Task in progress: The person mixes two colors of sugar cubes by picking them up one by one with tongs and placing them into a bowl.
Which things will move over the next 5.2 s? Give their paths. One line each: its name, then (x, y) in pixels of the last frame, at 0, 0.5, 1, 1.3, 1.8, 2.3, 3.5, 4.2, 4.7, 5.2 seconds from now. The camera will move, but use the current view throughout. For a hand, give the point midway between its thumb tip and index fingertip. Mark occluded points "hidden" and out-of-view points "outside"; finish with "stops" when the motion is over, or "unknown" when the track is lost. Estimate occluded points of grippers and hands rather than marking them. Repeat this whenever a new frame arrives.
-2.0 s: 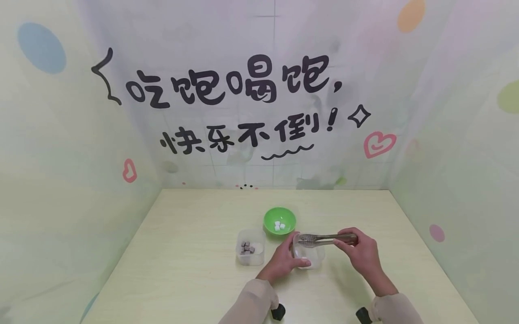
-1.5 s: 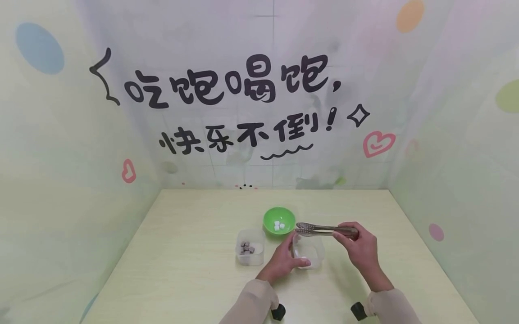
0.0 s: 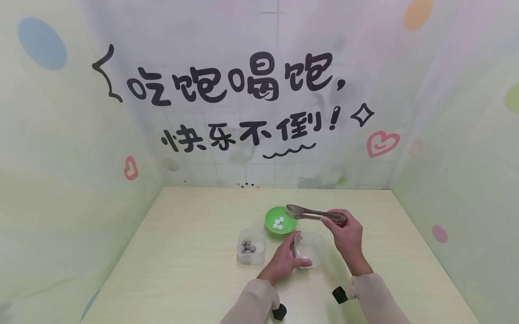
metal tongs: (315, 214) (319, 224) (326, 233) (327, 237) (326, 244) (321, 245) (326, 239) (326, 229) (319, 216) (319, 214)
white sugar cube: hidden hidden hidden hidden hidden hidden (299, 239) (296, 225) (290, 211) (288, 208)
right hand: (318, 215) (321, 223) (328, 231) (330, 235) (325, 242) (320, 244) (328, 238) (329, 229) (322, 217) (321, 215)

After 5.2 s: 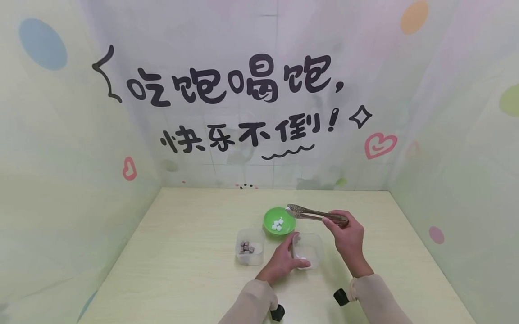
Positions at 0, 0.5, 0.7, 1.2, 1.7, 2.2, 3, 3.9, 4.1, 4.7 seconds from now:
metal tongs: (317, 215) (318, 217) (319, 219) (321, 227) (327, 238) (323, 247) (321, 246) (327, 237) (327, 236) (324, 225)
white sugar cube: (287, 209) (285, 226) stops
white sugar cube: hidden hidden hidden hidden hidden hidden hidden (298, 237) (297, 235) (295, 222)
right hand: (319, 216) (320, 218) (320, 220) (323, 227) (330, 237) (324, 243) (322, 243) (329, 236) (330, 234) (327, 225)

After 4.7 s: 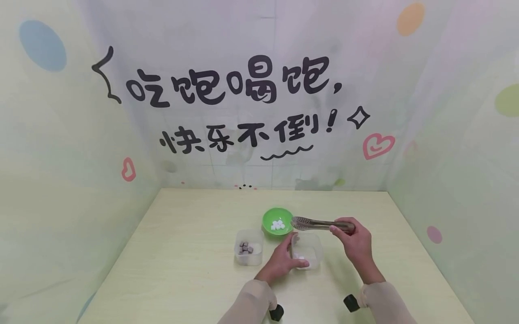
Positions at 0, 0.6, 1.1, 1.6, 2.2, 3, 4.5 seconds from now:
metal tongs: (323, 225) (321, 216) (318, 212) (318, 216) (322, 228) (323, 246) (322, 243)
white sugar cube: (294, 222) (292, 213) (287, 208) (277, 230) stops
right hand: (326, 225) (323, 216) (320, 213) (320, 215) (325, 226) (323, 242) (322, 241)

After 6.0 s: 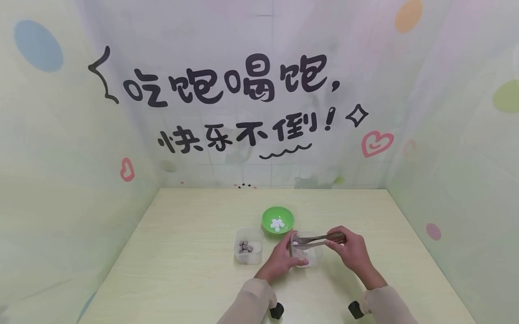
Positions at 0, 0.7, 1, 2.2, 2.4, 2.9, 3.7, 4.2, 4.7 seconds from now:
metal tongs: (320, 240) (322, 229) (320, 221) (313, 211) (314, 212) (318, 218) (323, 234) (323, 240) (321, 242)
white sugar cube: (295, 243) (294, 228) (290, 219) hidden hidden hidden hidden hidden hidden
right hand: (319, 239) (324, 226) (321, 220) (315, 211) (315, 211) (319, 216) (324, 231) (322, 237) (320, 239)

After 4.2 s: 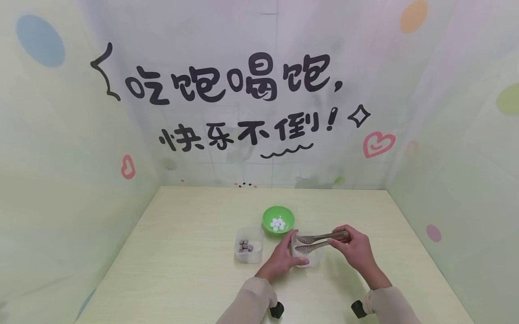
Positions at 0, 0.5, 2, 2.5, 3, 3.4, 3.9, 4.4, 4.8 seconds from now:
metal tongs: (324, 240) (322, 242) (326, 232) (323, 225) (317, 218) (315, 213) (315, 212) (319, 221) (323, 231)
white sugar cube: hidden hidden (299, 232) (294, 221) (289, 213) (286, 207) hidden hidden hidden
right hand: (323, 237) (321, 239) (328, 231) (325, 225) (320, 218) (318, 214) (317, 213) (321, 221) (325, 229)

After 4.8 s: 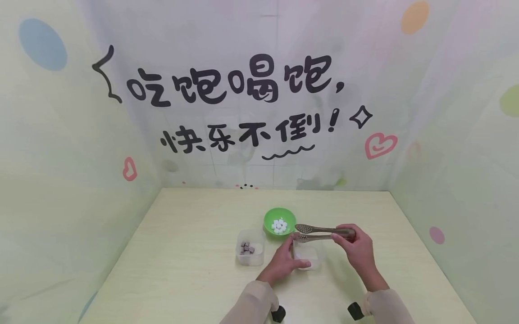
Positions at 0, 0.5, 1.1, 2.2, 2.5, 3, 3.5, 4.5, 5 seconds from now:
metal tongs: (325, 233) (327, 239) (323, 247) (320, 248) (320, 248) (324, 243) (328, 234) (320, 219) (316, 215)
white sugar cube: hidden hidden hidden hidden hidden (298, 243) (300, 234) (292, 217) (288, 211)
right hand: (327, 231) (330, 236) (323, 243) (319, 244) (319, 245) (325, 239) (330, 232) (321, 218) (318, 215)

